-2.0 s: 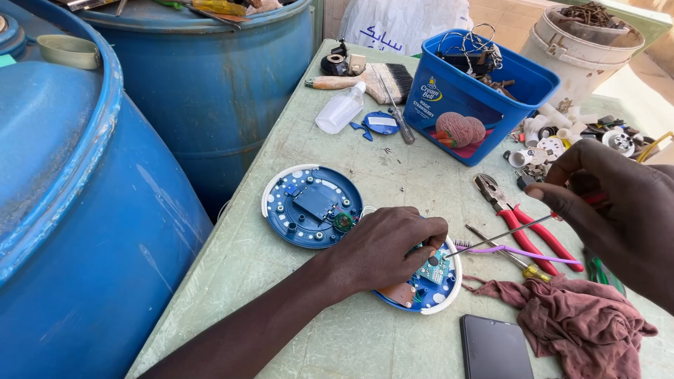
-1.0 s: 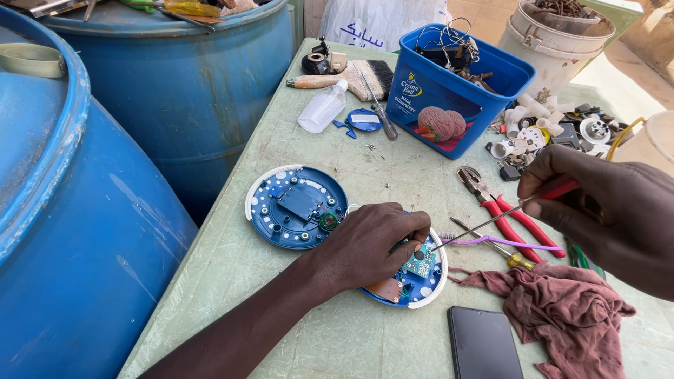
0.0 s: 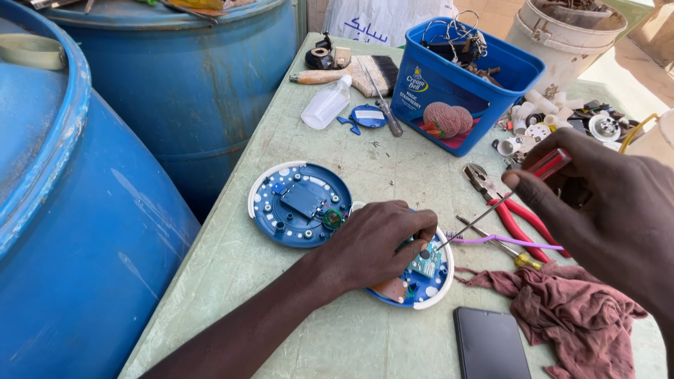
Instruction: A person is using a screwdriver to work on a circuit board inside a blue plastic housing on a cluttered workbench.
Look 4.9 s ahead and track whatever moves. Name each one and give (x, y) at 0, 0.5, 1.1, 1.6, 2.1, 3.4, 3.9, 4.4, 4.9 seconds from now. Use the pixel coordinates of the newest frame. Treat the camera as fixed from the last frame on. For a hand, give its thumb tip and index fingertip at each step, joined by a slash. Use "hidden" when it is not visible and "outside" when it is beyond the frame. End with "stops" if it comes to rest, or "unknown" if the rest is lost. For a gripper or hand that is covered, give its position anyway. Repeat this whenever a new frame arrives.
red-handled screwdriver: (514, 191) (514, 192) (513, 195) (523, 195) (584, 179) (585, 171) (567, 180) (524, 129) (461, 153)
left hand: (424, 239)/(423, 241) (425, 236)/(425, 240) (428, 235)/(423, 239) (427, 231)/(425, 237) (425, 196)/(430, 198) (417, 187)/(419, 183) (409, 183)/(412, 178) (402, 193)/(404, 193) (389, 221)/(397, 214)
right hand: (504, 179)/(527, 181) (503, 180)/(515, 183) (519, 201)/(503, 191) (524, 197)/(517, 188) (591, 177)/(584, 166) (601, 171)/(593, 160) (581, 183)/(549, 188) (522, 128)/(514, 120) (460, 160)/(455, 160)

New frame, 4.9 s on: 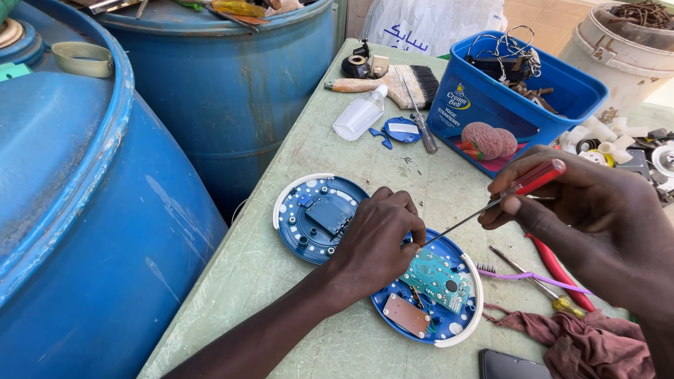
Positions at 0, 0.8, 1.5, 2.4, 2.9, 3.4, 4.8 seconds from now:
red-handled screwdriver: (505, 196) (487, 182) (481, 178) (478, 190) (480, 187) stops
left hand: (415, 248)/(425, 243) (412, 242)/(424, 242) (433, 232)/(434, 235) (436, 230)/(447, 236) (437, 230)/(445, 243) stops
right hand: (504, 204)/(498, 203) (484, 189)/(485, 167) (487, 168)/(486, 170) (484, 182)/(470, 150) (486, 176)/(485, 170) (476, 149)/(537, 193) (476, 170)/(486, 173)

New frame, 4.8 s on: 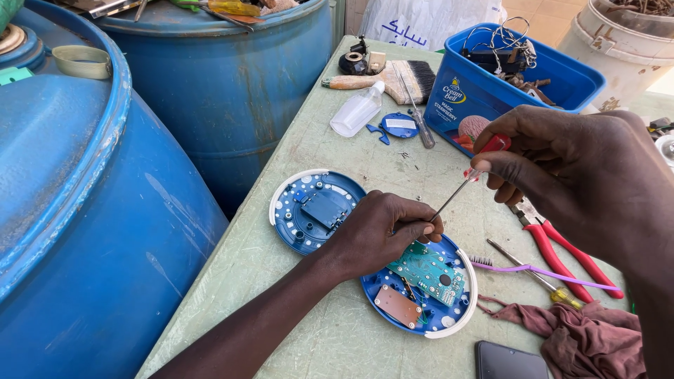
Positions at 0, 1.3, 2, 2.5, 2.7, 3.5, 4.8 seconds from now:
red-handled screwdriver: (473, 175) (634, 109) (519, 158) (440, 193) (433, 194) (454, 202) (574, 141)
left hand: (430, 225)/(441, 235) (408, 231)/(414, 210) (405, 230)/(403, 215) (392, 203)/(404, 197) (390, 200)/(403, 194) (411, 217)/(414, 209) (412, 223)/(415, 217)
right hand: (469, 162)/(479, 165) (670, 47)/(634, 81) (478, 168)/(495, 186) (432, 201)/(423, 202) (430, 200)/(419, 198) (414, 215)/(417, 217) (615, 100)/(589, 111)

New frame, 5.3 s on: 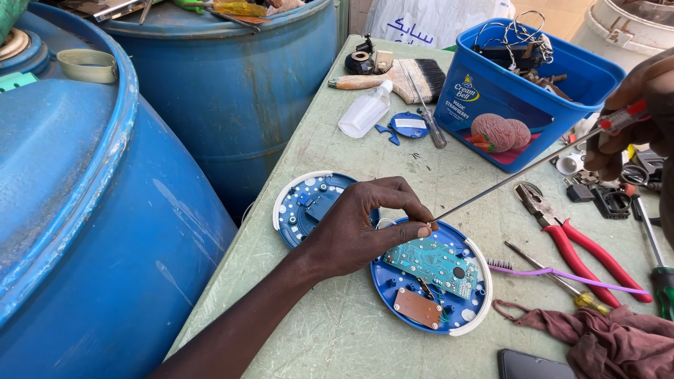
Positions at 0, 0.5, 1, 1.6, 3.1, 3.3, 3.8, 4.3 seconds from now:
red-handled screwdriver: (592, 133) (573, 144) (507, 174) (469, 188) (450, 197) (444, 192) (435, 177) (437, 179)
tiny metal screw: (430, 222) (422, 216) (407, 237) (396, 249) hidden hidden hidden hidden
left hand: (432, 228)/(437, 226) (427, 221)/(427, 219) (403, 243)/(413, 242) (391, 243)/(401, 254) (390, 240)/(405, 249) (398, 244)/(406, 247) (407, 244)/(409, 242) (406, 243)/(411, 244)
right hand: (662, 90)/(616, 96) (622, 108)/(579, 118) (518, 149)/(504, 156) (474, 176)/(463, 182) (442, 193)/(441, 189) (428, 189)/(439, 187) (438, 167)/(425, 160) (409, 169)/(429, 155)

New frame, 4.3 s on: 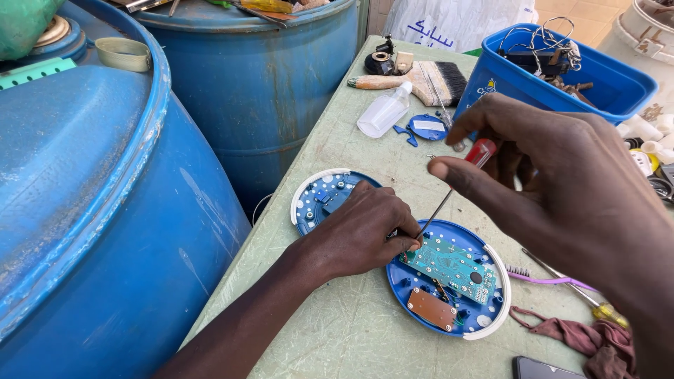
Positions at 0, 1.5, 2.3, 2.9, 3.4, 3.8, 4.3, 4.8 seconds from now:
right hand: (433, 170)/(452, 156) (452, 152)/(504, 172) (463, 170)/(471, 168) (442, 145)/(513, 177) (442, 152)/(494, 174) (440, 155)/(516, 178) (446, 159)/(454, 164) (462, 167)/(455, 148)

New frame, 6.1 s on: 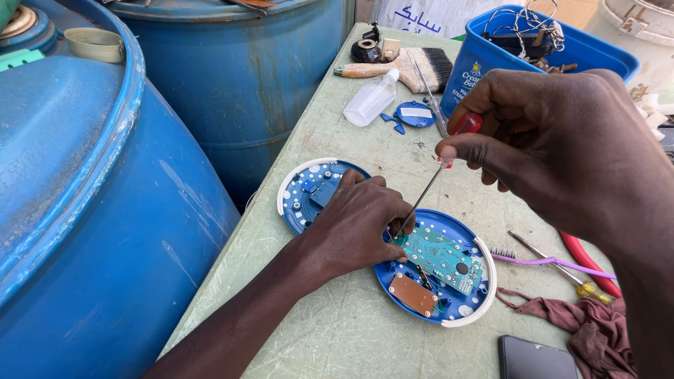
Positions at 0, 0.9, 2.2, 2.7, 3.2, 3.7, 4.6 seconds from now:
red-handled screwdriver: (445, 161) (439, 160) (475, 174) (470, 178) (474, 176) (470, 196) (474, 208)
left hand: (406, 264)/(406, 239) (406, 265)/(405, 240) (398, 258)/(416, 227) (400, 258)/(428, 213) (398, 259)/(426, 220) (400, 258)/(422, 221) (396, 256)/(414, 257)
right hand: (433, 152)/(458, 147) (417, 148)/(473, 148) (460, 163)/(480, 163) (455, 163)/(476, 169) (459, 162)/(479, 168) (469, 193)/(479, 187) (477, 211)/(480, 207)

